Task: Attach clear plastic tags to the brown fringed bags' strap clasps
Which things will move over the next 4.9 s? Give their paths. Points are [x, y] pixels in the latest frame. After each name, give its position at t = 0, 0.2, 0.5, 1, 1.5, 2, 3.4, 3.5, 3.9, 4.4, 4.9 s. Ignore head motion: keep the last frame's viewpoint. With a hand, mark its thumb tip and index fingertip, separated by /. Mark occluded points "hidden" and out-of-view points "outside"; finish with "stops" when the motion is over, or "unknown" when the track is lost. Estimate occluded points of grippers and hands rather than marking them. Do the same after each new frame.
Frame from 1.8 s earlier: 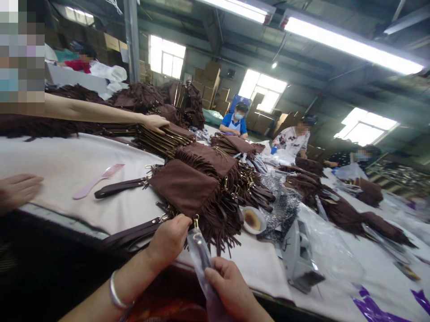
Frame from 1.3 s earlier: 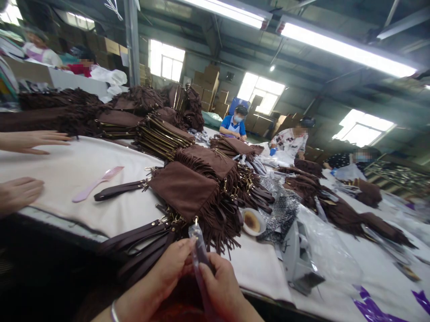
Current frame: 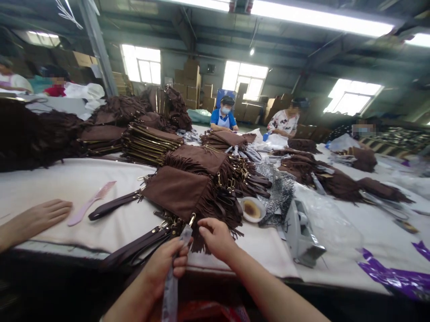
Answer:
long clear plastic sleeve: [172, 279] [172, 276] [183, 265] [198, 260] [212, 259] [214, 261] [220, 265] [219, 266] [201, 268] [201, 280] [196, 279]
left hand: [188, 241]/[190, 242] [187, 237]/[190, 241] [191, 233]/[195, 238] [195, 225]/[198, 230] [201, 227]/[202, 232] [197, 222]/[196, 226] [187, 226]/[185, 230] [186, 227]/[185, 231] [199, 229]/[198, 235] [187, 217]/[181, 223] [195, 257]/[201, 259]
right hand: [202, 231]/[196, 228] [194, 231]/[191, 231] [200, 221]/[197, 224] [202, 213]/[199, 215] [206, 255]/[208, 261] [208, 254]/[211, 261] [204, 240]/[207, 250] [204, 243]/[206, 253] [199, 257]/[210, 231] [193, 258]/[205, 233] [191, 256]/[204, 235]

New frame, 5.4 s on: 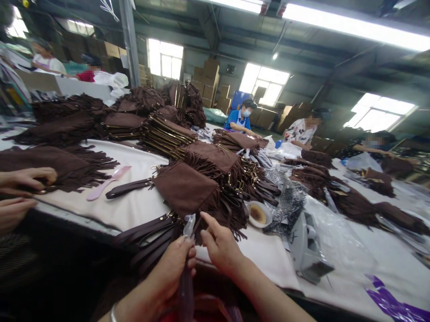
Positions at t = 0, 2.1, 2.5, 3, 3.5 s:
brown fringed bag with wrist strap: [187, 187] [185, 186] [182, 187] [181, 188] [179, 192]
long clear plastic sleeve: [186, 270] [174, 276] [163, 273] [161, 269] [156, 291]
left hand: [196, 237]/[194, 245] [192, 238]/[190, 253] [178, 240]/[183, 255] [180, 235]/[181, 249] [179, 244]/[179, 254]

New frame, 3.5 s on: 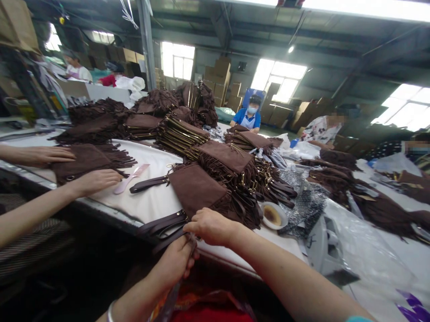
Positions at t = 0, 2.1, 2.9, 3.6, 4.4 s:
long clear plastic sleeve: [178, 277] hidden [185, 241] [185, 241] [176, 273]
right hand: [197, 234]/[192, 234] [332, 291]/[340, 305] [187, 242]/[183, 222] [187, 240]/[187, 221] [196, 248]/[198, 232]

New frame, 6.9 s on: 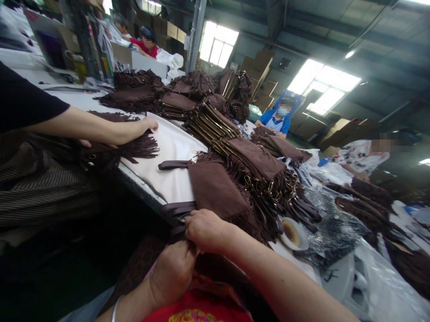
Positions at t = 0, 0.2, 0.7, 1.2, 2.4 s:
long clear plastic sleeve: hidden hidden hidden [203, 241] [215, 243]
left hand: [195, 255]/[202, 250] [194, 253]/[199, 255] [196, 254]/[198, 262] [203, 245]/[199, 257] [221, 245]/[214, 261]
right hand: [193, 244]/[194, 241] [195, 246]/[198, 245] [201, 248]/[203, 249] [204, 254]/[202, 253] [219, 233]/[223, 242]

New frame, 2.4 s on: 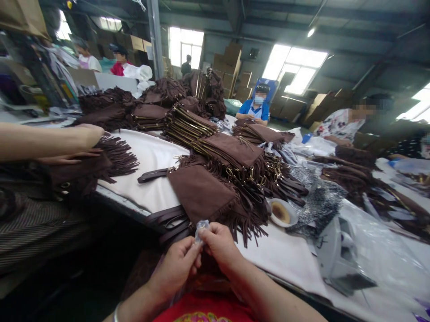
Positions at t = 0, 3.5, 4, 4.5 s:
brown fringed bag with wrist strap: [200, 192] hidden hidden [208, 183]
long clear plastic sleeve: [198, 241] hidden hidden [232, 261]
small clear plastic tag: hidden hidden [396, 262] [259, 221]
right hand: [199, 230]/[206, 238] [365, 245]/[369, 246] [409, 260]/[412, 270] [270, 234]/[273, 238]

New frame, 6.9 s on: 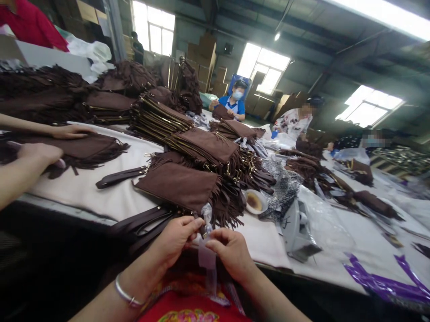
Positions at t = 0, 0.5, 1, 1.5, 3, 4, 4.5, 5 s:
small clear plastic tag: [206, 252] [204, 255] [205, 257] [203, 256] [202, 244] [201, 252] [195, 249] [187, 247]
left hand: [205, 220]/[201, 231] [204, 223]/[197, 235] [200, 222]/[197, 234] [201, 224]/[199, 232] [202, 236]/[200, 238] [199, 223]/[195, 233] [196, 222]/[196, 232] [190, 235]/[186, 245]
right hand: [208, 244]/[208, 241] [203, 239]/[205, 230] [207, 243]/[208, 232] [205, 241]/[207, 230] [208, 232]/[207, 231] [206, 246]/[205, 254] [200, 237]/[197, 242] [195, 232]/[195, 239]

